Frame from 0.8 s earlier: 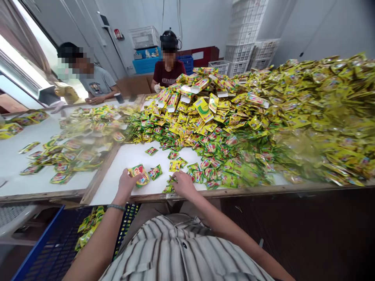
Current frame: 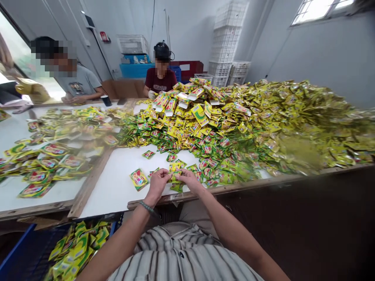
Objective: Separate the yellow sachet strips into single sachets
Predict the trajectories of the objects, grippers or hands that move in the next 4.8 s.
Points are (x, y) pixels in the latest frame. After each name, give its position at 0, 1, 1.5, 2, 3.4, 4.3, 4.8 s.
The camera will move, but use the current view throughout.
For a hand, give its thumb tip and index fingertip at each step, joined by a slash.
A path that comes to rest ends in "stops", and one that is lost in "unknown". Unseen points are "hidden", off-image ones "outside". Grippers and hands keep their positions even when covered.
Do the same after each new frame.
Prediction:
yellow printed carton packet: (139, 179) (139, 179) (141, 172) (142, 166) (160, 168) (159, 174) (160, 173)
small bunch of yellow-green sachets: (175, 178) (169, 172) (156, 172) (171, 166) (177, 158) (172, 162) (171, 162)
left hand: (173, 173)/(171, 176) (169, 169)/(169, 170) (145, 166)/(143, 171) (147, 175)/(138, 174) (161, 167)/(163, 168) (162, 170)/(164, 167) (163, 171)/(163, 167)
right hand: (174, 176)/(173, 175) (171, 169)/(174, 168) (153, 171)/(158, 171) (169, 167)/(171, 166) (174, 160)/(175, 158) (168, 166)/(170, 161) (170, 166)/(172, 163)

